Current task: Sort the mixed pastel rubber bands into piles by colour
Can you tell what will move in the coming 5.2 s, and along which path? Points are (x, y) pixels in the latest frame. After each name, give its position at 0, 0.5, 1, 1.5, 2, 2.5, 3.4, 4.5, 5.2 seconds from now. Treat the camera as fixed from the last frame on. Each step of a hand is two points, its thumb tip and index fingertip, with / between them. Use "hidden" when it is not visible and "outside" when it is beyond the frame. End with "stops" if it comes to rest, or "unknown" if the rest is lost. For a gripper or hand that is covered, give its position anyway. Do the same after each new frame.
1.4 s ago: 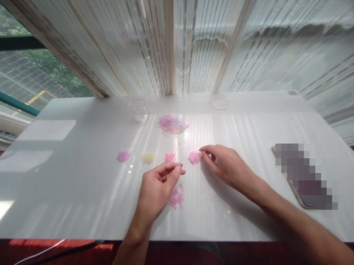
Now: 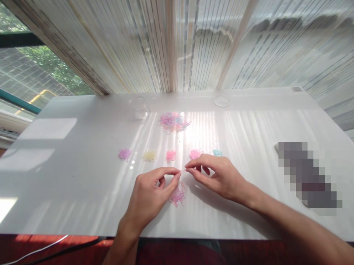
coral pink rubber band: (183, 171) (178, 171) (177, 173) (176, 176) (169, 159) hidden hidden hidden hidden
left hand: (176, 176)/(179, 174) (164, 163)/(166, 163) (166, 166)/(168, 165) (169, 178)/(172, 175) (163, 162)/(165, 162) (163, 163)/(164, 163) (167, 193)/(172, 195) (168, 186)/(172, 189) (119, 159)/(121, 159)
right hand: (191, 170)/(185, 169) (187, 180)/(182, 179) (185, 172)/(184, 176) (185, 176)/(184, 179) (189, 171)/(184, 172) (188, 174)/(184, 175) (183, 197)/(182, 196) (186, 185)/(185, 188) (184, 189)/(183, 190)

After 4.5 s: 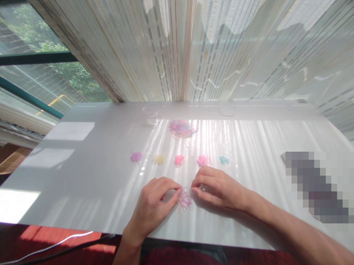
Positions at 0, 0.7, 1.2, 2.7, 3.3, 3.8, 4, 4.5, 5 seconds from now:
left hand: (178, 189)/(181, 192) (132, 162)/(133, 162) (173, 200)/(174, 196) (181, 195)/(183, 197) (178, 194)/(180, 198) (178, 194)/(180, 198) (178, 194)/(180, 198) (176, 194)/(179, 195) (182, 197)/(185, 198)
right hand: (195, 189)/(193, 192) (192, 192)/(191, 194) (196, 197)/(190, 195) (194, 195)/(192, 196) (204, 176)/(202, 178) (208, 164)/(208, 166) (213, 163)/(211, 163) (197, 189)/(195, 183) (188, 201)/(189, 198)

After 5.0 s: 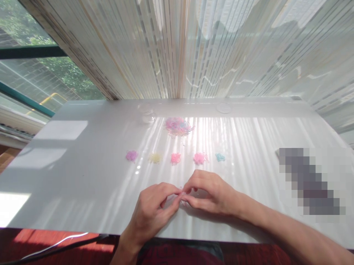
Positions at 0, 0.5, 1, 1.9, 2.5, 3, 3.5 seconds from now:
left hand: (178, 195)/(181, 196) (174, 192)/(177, 191) (167, 164)/(168, 163) (178, 166)/(180, 164) (195, 165)/(197, 163) (196, 166)/(198, 165) (195, 166)/(196, 166)
right hand: (183, 199)/(185, 196) (187, 191)/(187, 193) (189, 186)/(189, 190) (204, 164)/(202, 169) (217, 148)/(216, 154) (212, 153)/(208, 154) (210, 158)/(207, 161)

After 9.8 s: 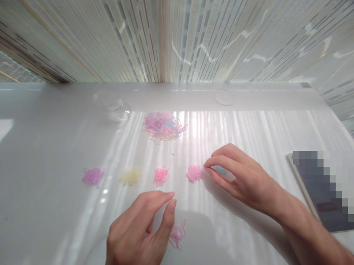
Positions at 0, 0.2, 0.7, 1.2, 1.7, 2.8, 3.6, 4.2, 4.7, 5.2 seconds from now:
small clump of pink and purple rubber bands: (177, 234) (177, 234) (177, 234) (177, 234) (177, 234) (177, 234) (177, 234) (171, 253) (172, 247) (169, 240)
light pink rubber band: hidden (197, 179) (191, 191) (195, 177) hidden hidden hidden hidden hidden hidden
left hand: (167, 202)/(171, 200) (178, 200)/(178, 192) (181, 201)/(185, 201) (154, 190)/(157, 192) (153, 187)/(155, 187) (151, 194)/(153, 195) (147, 253)/(153, 238) (154, 247)/(162, 248) (154, 237)/(161, 241) (108, 191)/(114, 192)
right hand: (212, 168)/(206, 170) (209, 176)/(201, 177) (204, 192)/(194, 194) (207, 178)/(197, 182) (208, 176)/(198, 180) (214, 169)/(207, 169) (200, 199)/(190, 197) (179, 258)/(175, 239) (181, 247)/(176, 241) (181, 222)/(178, 224)

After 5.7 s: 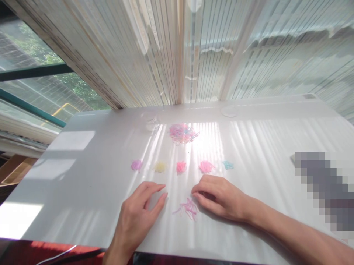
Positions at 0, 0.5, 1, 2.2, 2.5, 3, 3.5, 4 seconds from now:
light pink rubber band: hidden hidden hidden (190, 190) (201, 179) (211, 163) (211, 171) (212, 167)
left hand: (162, 193)/(165, 188) (181, 208)/(184, 211) (182, 208)/(186, 205) (181, 193)/(186, 190) (182, 192)/(187, 188) (177, 191)/(182, 190) stops
right hand: (198, 195)/(193, 200) (196, 205)/(192, 205) (195, 203)/(191, 204) (199, 192)/(195, 191) (207, 179)/(204, 181) (217, 162)/(215, 167) (217, 169)/(217, 172) (219, 167)/(218, 174)

